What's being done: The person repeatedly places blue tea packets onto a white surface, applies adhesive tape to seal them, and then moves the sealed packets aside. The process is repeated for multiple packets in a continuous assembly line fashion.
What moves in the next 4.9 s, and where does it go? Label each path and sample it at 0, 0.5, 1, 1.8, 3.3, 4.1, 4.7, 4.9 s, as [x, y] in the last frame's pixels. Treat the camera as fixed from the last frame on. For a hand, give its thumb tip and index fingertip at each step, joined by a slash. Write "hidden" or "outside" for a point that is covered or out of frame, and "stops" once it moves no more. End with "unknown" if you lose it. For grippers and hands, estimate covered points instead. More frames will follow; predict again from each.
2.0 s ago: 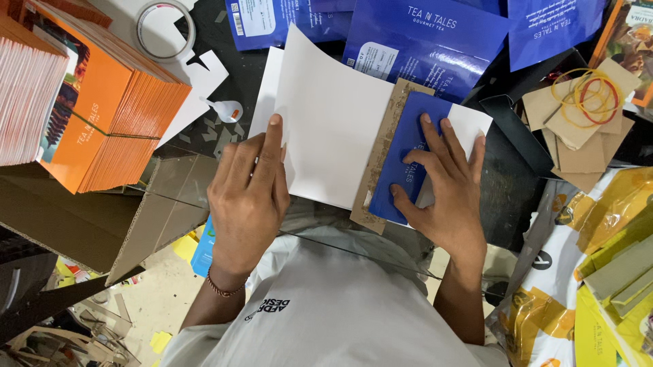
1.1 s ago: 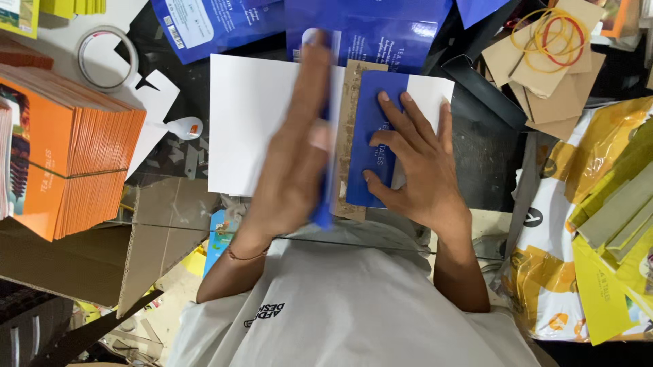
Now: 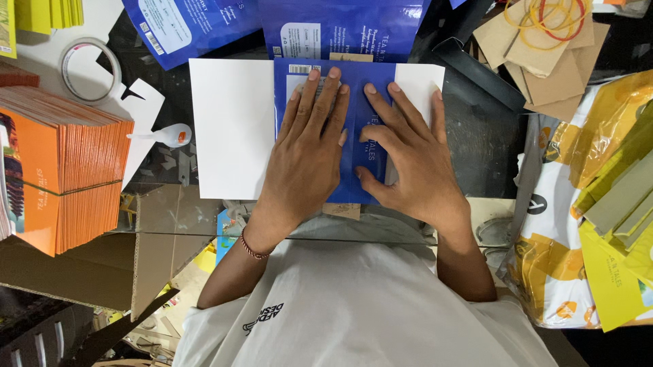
blue tea packet sleeve with white inside: [335, 133] [334, 133] [333, 132] [331, 145] [324, 137] [327, 135] [323, 142] [325, 142]
left hand: [342, 129]/[348, 87] [341, 126]/[350, 85] [341, 150]/[354, 115] [338, 253]/[344, 232] [316, 169]/[328, 140] [336, 147]/[350, 112] [337, 222]/[339, 205] [320, 216]/[313, 182]

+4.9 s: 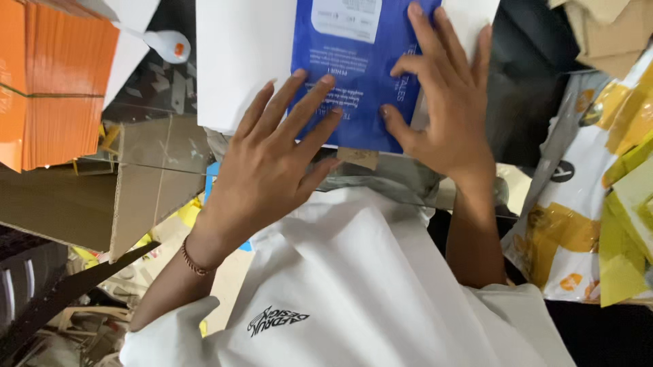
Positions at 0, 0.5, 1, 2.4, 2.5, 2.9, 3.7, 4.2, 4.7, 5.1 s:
blue tea packet sleeve with white inside: [359, 66] [364, 56] [369, 53] [367, 17] [367, 16] [373, 12] outside outside outside outside
brown cardboard strip: [358, 158] [358, 158] [358, 158] [379, 135] [379, 134] [387, 127] [400, 109] [417, 91] [400, 89] [396, 91]
left hand: [342, 155]/[340, 113] [340, 143]/[338, 91] [338, 141]/[327, 75] [324, 24]/outside [317, 20]/outside [318, 16]/outside [300, 13]/outside [316, 19]/outside [295, 26]/outside [292, 38]/[257, 3]
right hand: [384, 103]/[398, 75] [385, 103]/[398, 74] [392, 103]/[404, 87] [401, 128]/[394, 132] [408, 125]/[395, 129] [439, 121]/[410, 113] [425, 89]/[422, 97] [444, 78]/[456, 84] [430, 90]/[440, 78] [419, 79]/[413, 76]

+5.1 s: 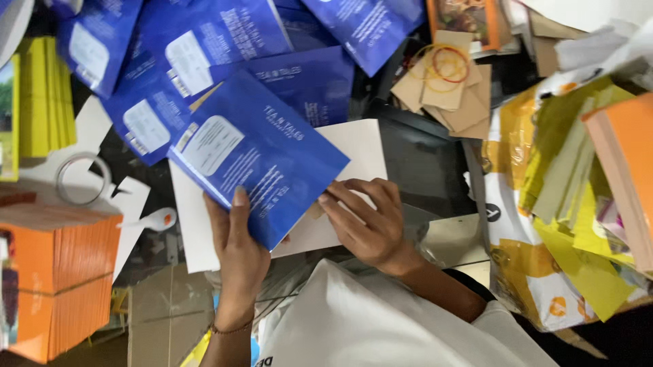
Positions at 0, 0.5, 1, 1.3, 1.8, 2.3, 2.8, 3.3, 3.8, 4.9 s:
blue tea packet sleeve with white inside: [259, 158] [260, 158] [264, 165] [266, 161] [271, 163] [269, 165] [267, 161] [275, 158] [263, 157] [139, 141]
brown cardboard strip: [317, 209] [315, 213] [318, 217] [317, 214] [319, 216] [320, 217] [318, 211] [324, 207] [324, 203] [324, 223]
left hand: [235, 199]/[210, 180] [238, 192]/[215, 166] [237, 195]/[220, 172] [248, 205]/[227, 173] [239, 192]/[219, 165] [239, 193]/[224, 169] [241, 186]/[222, 164] [272, 216]/[222, 185] [253, 190]/[240, 172] [130, 190]/[98, 163]
right hand: [326, 200]/[317, 202] [329, 200]/[316, 204] [332, 201]/[317, 207] [332, 210]/[324, 206] [332, 203]/[320, 207] [336, 200]/[318, 208] [334, 196]/[319, 203] [335, 198]/[325, 204] [338, 200]/[332, 193] [381, 262]/[380, 258]

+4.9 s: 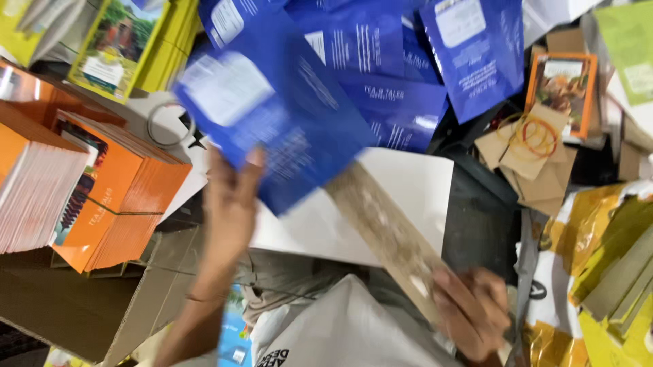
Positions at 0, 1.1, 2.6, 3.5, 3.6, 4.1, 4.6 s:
blue tea packet sleeve with white inside: [342, 209] [342, 209] [330, 195] [328, 196] [329, 194] stops
brown cardboard strip: [393, 240] [380, 197] [384, 200] [366, 197] stops
left hand: [256, 147]/[232, 116] [365, 180]/[361, 128] [393, 210]/[388, 166] [361, 201]/[380, 167] [361, 204]/[380, 169] [360, 202]/[380, 168] [362, 203]/[373, 170]
right hand: [437, 296]/[436, 292] [363, 276]/[394, 241] [411, 228]/[413, 186] [386, 220]/[392, 178] [385, 220]/[392, 178] [383, 223]/[391, 178] [380, 223]/[388, 177]

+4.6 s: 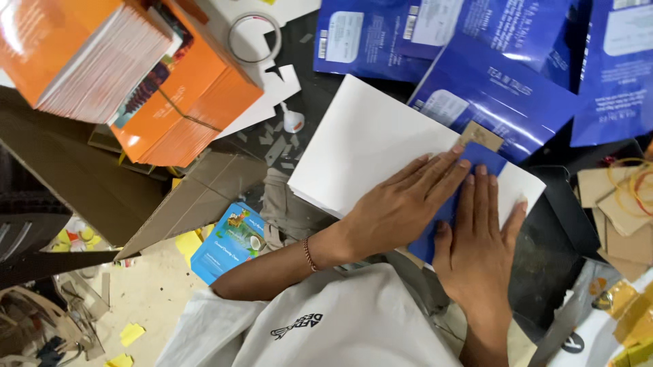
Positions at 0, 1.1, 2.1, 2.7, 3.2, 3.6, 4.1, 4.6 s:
small white glue bottle: [293, 120] [372, 194] [383, 213] [406, 164] [432, 116] [290, 71] [311, 85] [315, 88]
left hand: [434, 194]/[467, 164] [392, 211]/[391, 192] [403, 229]/[401, 212] [428, 175]/[424, 162] [456, 123]/[452, 112] [306, 78]/[304, 66] [314, 96]/[306, 70] [330, 152]/[314, 132]
right hand: [444, 221]/[471, 177] [436, 240]/[464, 199] [436, 238]/[463, 199] [435, 237]/[462, 199] [436, 238]/[461, 201] [444, 232]/[460, 198] stops

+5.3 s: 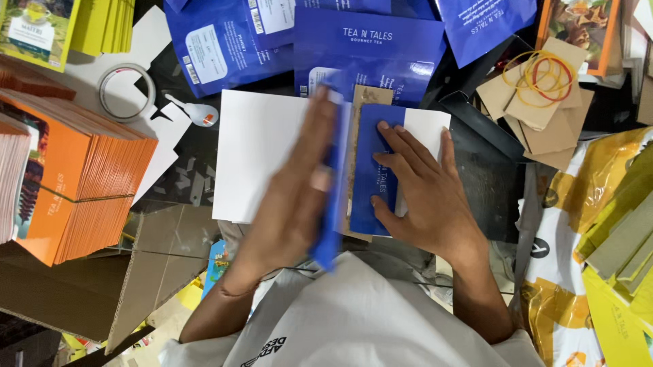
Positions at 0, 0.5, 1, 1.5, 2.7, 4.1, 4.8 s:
blue tea packet sleeve with white inside: [357, 171] [348, 168] [348, 168] [348, 168] [348, 166] [349, 168] [353, 115]
brown cardboard strip: [353, 158] [353, 158] [353, 158] [353, 158] [353, 158] [353, 158] [334, 25]
left hand: [330, 177]/[334, 106] [352, 170]/[358, 128] [352, 169]/[358, 127] [353, 169]/[359, 129] [356, 223]/[361, 198] [355, 119]/[345, 95] [307, 65]/[296, 71]
right hand: [375, 200]/[373, 160] [376, 201]/[376, 165] [376, 201]/[377, 164] [376, 200]/[376, 163] [376, 198]/[377, 162] [377, 201]/[379, 167] [400, 213]/[440, 159]

